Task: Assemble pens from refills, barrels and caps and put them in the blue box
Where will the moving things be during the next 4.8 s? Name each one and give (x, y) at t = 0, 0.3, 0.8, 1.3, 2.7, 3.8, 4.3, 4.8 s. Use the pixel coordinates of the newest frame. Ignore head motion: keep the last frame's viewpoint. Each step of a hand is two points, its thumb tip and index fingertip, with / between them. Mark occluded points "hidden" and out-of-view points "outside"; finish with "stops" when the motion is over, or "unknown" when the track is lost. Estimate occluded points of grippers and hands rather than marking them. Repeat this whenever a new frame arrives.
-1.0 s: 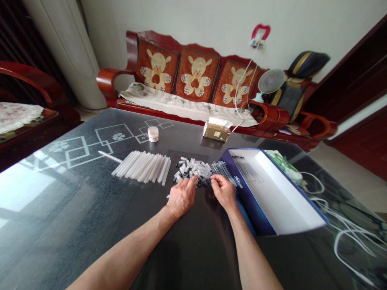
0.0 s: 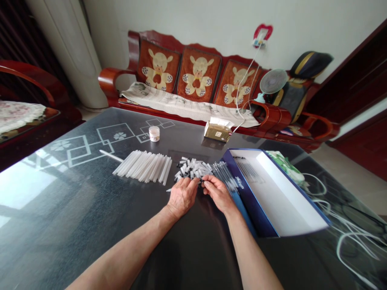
translucent pen barrel: (184, 186) (184, 186) (184, 185) (186, 186) (187, 187) (187, 186) (190, 177) (183, 172)
left hand: (196, 185)/(199, 180) (196, 186)/(199, 180) (197, 186)/(200, 182) (199, 188)/(200, 185) (200, 190)/(200, 188) (201, 190)/(202, 186) (192, 174)/(192, 182) (188, 172)/(188, 167)
right hand: (205, 182)/(203, 179) (203, 184)/(203, 181) (202, 187)/(202, 184) (205, 186)/(205, 185) (206, 184)/(205, 193) (205, 185)/(203, 189) (205, 185)/(201, 194) (205, 185)/(200, 192)

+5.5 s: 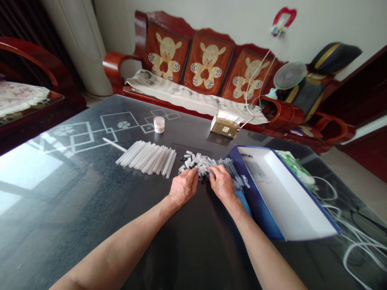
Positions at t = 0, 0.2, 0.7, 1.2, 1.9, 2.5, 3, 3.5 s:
translucent pen cap: hidden hidden (215, 169) (212, 172) (208, 176) (204, 178) stops
left hand: (197, 175)/(198, 169) (197, 175)/(198, 169) (200, 178)/(202, 171) (201, 180)/(202, 173) (200, 180)/(197, 183) (200, 181)/(197, 185) (200, 181)/(196, 184) (200, 180)/(198, 175)
right hand: (212, 173)/(207, 170) (213, 173)/(208, 165) (214, 171)/(216, 166) (211, 174)/(212, 167) (210, 176)/(208, 170) (208, 176)/(206, 175) (207, 175)/(205, 175) (205, 177)/(202, 176)

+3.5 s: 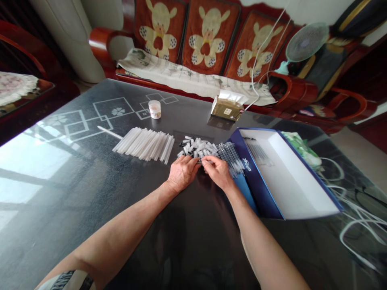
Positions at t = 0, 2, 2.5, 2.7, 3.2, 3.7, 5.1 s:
translucent pen barrel: hidden hidden hidden hidden (177, 152) (182, 168) (189, 162)
left hand: (200, 165)/(198, 160) (176, 150)/(175, 147) unknown
right hand: (204, 162)/(201, 161) (206, 165)/(201, 163) (206, 164)/(200, 163) (206, 164)/(200, 163) (207, 164)/(202, 162) (206, 165)/(202, 161) (222, 157)/(221, 157)

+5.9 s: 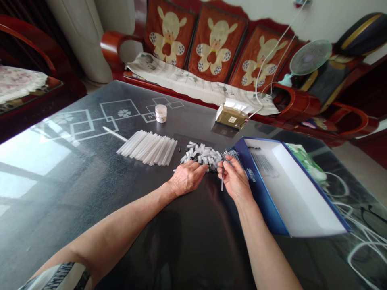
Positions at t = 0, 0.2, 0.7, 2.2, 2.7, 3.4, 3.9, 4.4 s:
thin pen refill: (223, 175) (219, 167) (210, 171) hidden hidden hidden hidden hidden
right hand: (224, 163)/(225, 158) (223, 166)/(222, 161) (219, 168)/(213, 169) (208, 174)/(206, 171) (210, 172)/(210, 169) (207, 173)/(207, 169) (210, 170)/(207, 175) (210, 170)/(207, 176)

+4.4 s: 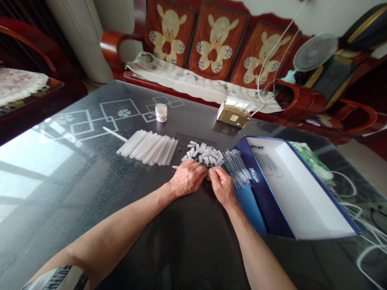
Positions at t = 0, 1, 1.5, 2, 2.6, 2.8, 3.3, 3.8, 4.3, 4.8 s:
translucent pen barrel: (190, 170) (191, 171) (191, 170) (200, 160) (196, 157) (197, 160) (196, 165) (195, 166) (199, 166) (202, 170)
left hand: (206, 174)/(205, 173) (206, 175)/(205, 173) (206, 175)/(205, 173) (204, 166)/(201, 170) (197, 161)/(199, 154) (198, 161)/(199, 157) (202, 166)/(203, 162) (202, 167)/(203, 163) (204, 169)/(204, 164) (205, 172)/(205, 169)
right hand: (211, 170)/(208, 176) (212, 170)/(208, 176) (211, 170)/(208, 177) (219, 168)/(212, 170) (212, 173)/(208, 172) (229, 167)/(225, 164) (228, 170)/(221, 166) (225, 169)/(220, 166) (224, 166)/(220, 163) (218, 169)/(214, 167)

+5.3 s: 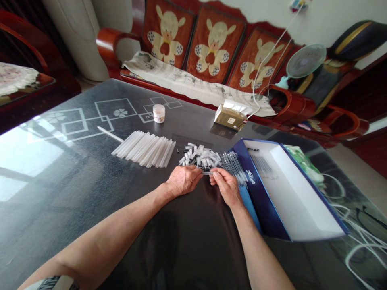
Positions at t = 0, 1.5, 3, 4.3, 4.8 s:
left hand: (202, 175)/(199, 177) (200, 176)/(200, 176) (198, 174)/(203, 170) (176, 161)/(175, 162) (179, 163)/(183, 155)
right hand: (214, 172)/(210, 171) (212, 174)/(210, 173) (278, 166)/(274, 169) (219, 181)/(212, 180) (219, 180)/(213, 179)

